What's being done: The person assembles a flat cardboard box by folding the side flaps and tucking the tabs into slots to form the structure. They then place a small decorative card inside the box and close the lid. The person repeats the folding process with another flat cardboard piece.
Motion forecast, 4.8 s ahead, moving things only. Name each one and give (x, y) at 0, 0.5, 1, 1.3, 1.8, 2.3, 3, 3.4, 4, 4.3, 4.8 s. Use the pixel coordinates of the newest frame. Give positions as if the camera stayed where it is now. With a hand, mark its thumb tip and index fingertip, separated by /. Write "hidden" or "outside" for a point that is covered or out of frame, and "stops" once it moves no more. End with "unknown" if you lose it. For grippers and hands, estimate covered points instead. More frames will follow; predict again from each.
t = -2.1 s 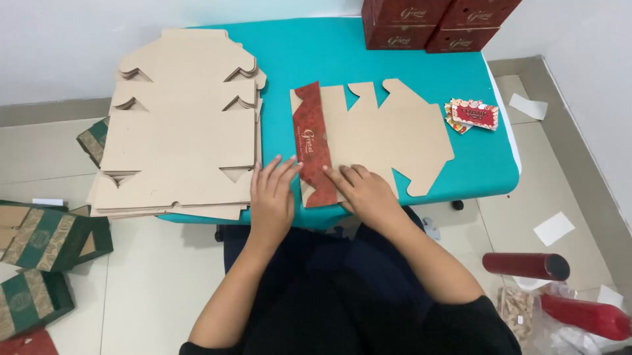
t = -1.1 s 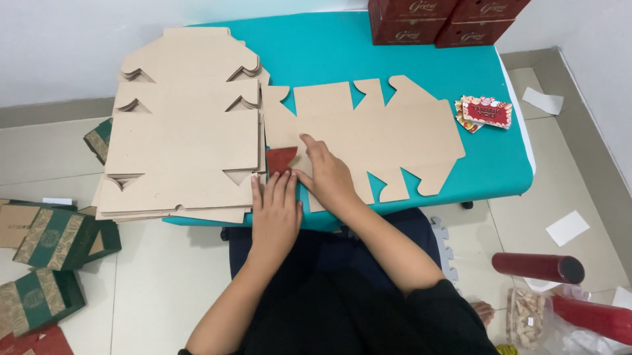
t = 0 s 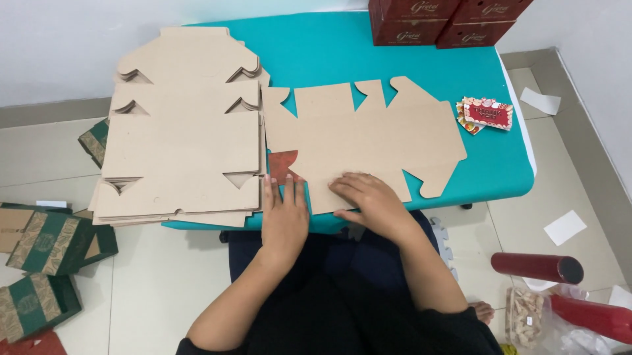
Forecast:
left hand: (304, 204)/(300, 180) (312, 206)/(310, 181) (312, 202)/(308, 181) (316, 204)/(310, 180) (384, 222)/(371, 173) (386, 214)/(374, 173) (384, 233)/(372, 175) (392, 227)/(379, 171) (400, 221)/(391, 171) (395, 227)/(403, 166) (398, 229)/(402, 170)
right hand: (333, 214)/(332, 188) (342, 169)/(345, 163) (364, 183)/(358, 174) (357, 187)/(349, 174) (383, 211)/(389, 173) (388, 166)/(413, 144) (390, 179)/(388, 170) (404, 204)/(402, 176) (425, 165)/(434, 164) (403, 177)/(404, 170) (441, 170)/(441, 165)

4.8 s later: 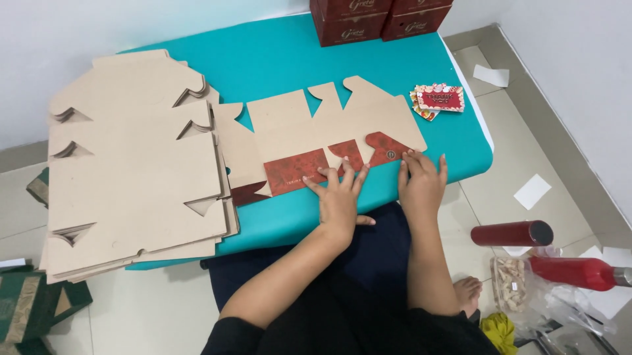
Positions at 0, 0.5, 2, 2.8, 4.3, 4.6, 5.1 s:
red and brown cardboard box: (319, 138) (318, 137) (325, 179) (310, 171) (320, 142) stops
left hand: (372, 225)/(366, 166) (370, 225)/(366, 167) (279, 186)/(283, 187) (288, 262)/(274, 283) (266, 203)/(244, 182) (268, 203)/(244, 181) (266, 205)/(257, 182)
right hand: (403, 160)/(402, 156) (392, 151)/(398, 137) (355, 192)/(333, 176) (317, 187)/(325, 156) (263, 182)/(263, 173) (272, 199)/(274, 179) (288, 191)/(282, 179)

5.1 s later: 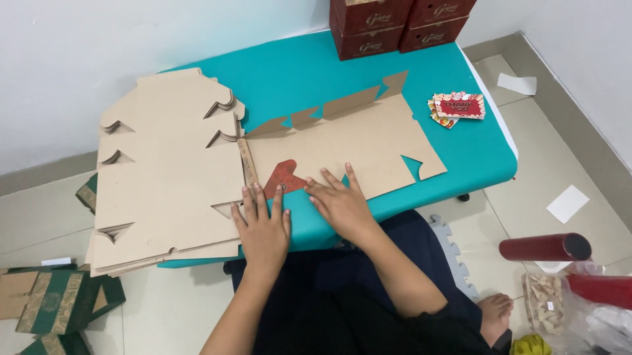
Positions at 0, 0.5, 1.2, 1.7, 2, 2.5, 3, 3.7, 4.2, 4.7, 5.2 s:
red and brown cardboard box: (341, 148) (341, 149) (343, 147) (340, 149) (341, 147) (340, 145) (342, 143) (337, 138) stops
left hand: (288, 210)/(279, 188) (321, 203)/(319, 176) (318, 205)/(312, 177) (324, 204)/(319, 187) (320, 206)/(322, 180) (322, 206)/(323, 180) (322, 205)/(323, 179) (352, 200)/(349, 173) (347, 199)/(346, 173) stops
right hand: (309, 197)/(304, 186) (319, 197)/(316, 191) (342, 183)/(353, 185) (336, 181)/(345, 182) (327, 187)/(325, 180) (326, 199)/(325, 180) (367, 208)/(371, 207) (349, 186)/(352, 167) (368, 175)/(370, 161) (369, 181)/(380, 161) (411, 175)/(431, 160)

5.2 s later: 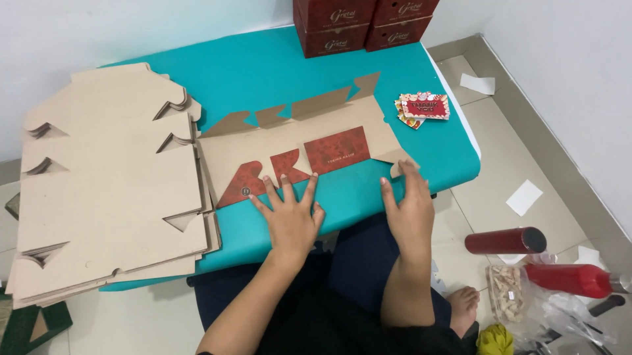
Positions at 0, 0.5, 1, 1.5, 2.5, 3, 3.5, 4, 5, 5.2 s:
red and brown cardboard box: (301, 138) (299, 138) (299, 140) (301, 139) (289, 117) (291, 115) (286, 115) (284, 114) (291, 114) (292, 111)
left hand: (314, 205)/(314, 176) (313, 203)/(314, 174) (313, 203)/(313, 176) (313, 190)/(295, 157) (338, 145)/(330, 109) (332, 142)/(334, 127) (335, 148)/(335, 139) (308, 137)/(302, 103) (312, 133)/(309, 94) (315, 139)/(326, 118)
right hand: (381, 178)/(399, 162) (357, 163)/(370, 146) (369, 155)/(387, 138) (393, 157)/(409, 127) (369, 137)/(366, 133) (365, 132)/(366, 131) (350, 139)/(343, 132) (351, 135)/(349, 123) (354, 133)/(362, 124) (354, 134)/(359, 123)

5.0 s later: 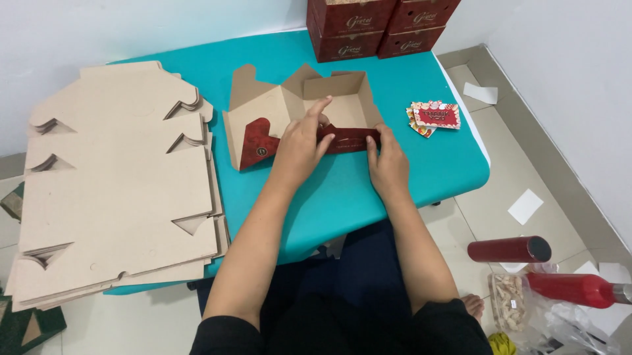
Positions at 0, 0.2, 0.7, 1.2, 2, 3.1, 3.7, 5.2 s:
red and brown cardboard box: (306, 116) (307, 114) (309, 112) (308, 114) (334, 121) (331, 142) (339, 90) (303, 83)
left hand: (328, 136)/(328, 97) (329, 142)/(342, 121) (332, 136)/(337, 126) (341, 138)/(342, 135) (336, 149)/(335, 154) (306, 123)/(314, 127) (293, 115)/(298, 112) (279, 126)/(281, 112)
right hand: (368, 138)/(375, 128) (367, 138)/(372, 128) (370, 138)/(374, 127) (368, 139)/(366, 135) (414, 139)/(403, 118) (373, 148)/(363, 141) (337, 122)/(331, 119) (305, 108)/(302, 103)

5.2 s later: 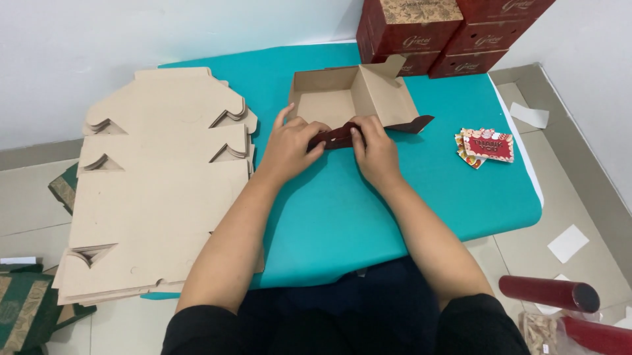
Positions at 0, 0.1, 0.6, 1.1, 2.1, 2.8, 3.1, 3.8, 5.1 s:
red and brown cardboard box: (354, 104) (355, 104) (352, 104) (351, 104) (338, 127) (333, 139) (320, 126) (317, 126) (321, 122)
red thank-you card: (489, 145) (489, 145) (489, 145) (489, 145) (489, 145) (489, 145) (489, 145) (479, 145) (317, 154)
left hand: (323, 144)/(327, 131) (324, 145)/(327, 130) (320, 142)/(325, 131) (317, 129)/(316, 125) (263, 93)/(278, 89) (310, 114)/(309, 106) (284, 108)/(282, 105) (282, 97)/(284, 99) (279, 101)/(279, 86)
right hand: (353, 129)/(349, 123) (350, 129)/(347, 122) (342, 138)/(337, 129) (348, 136)/(341, 126) (369, 140)/(372, 146) (360, 139)/(359, 141) (440, 144)/(434, 123) (470, 159)/(468, 152) (384, 92)/(376, 112)

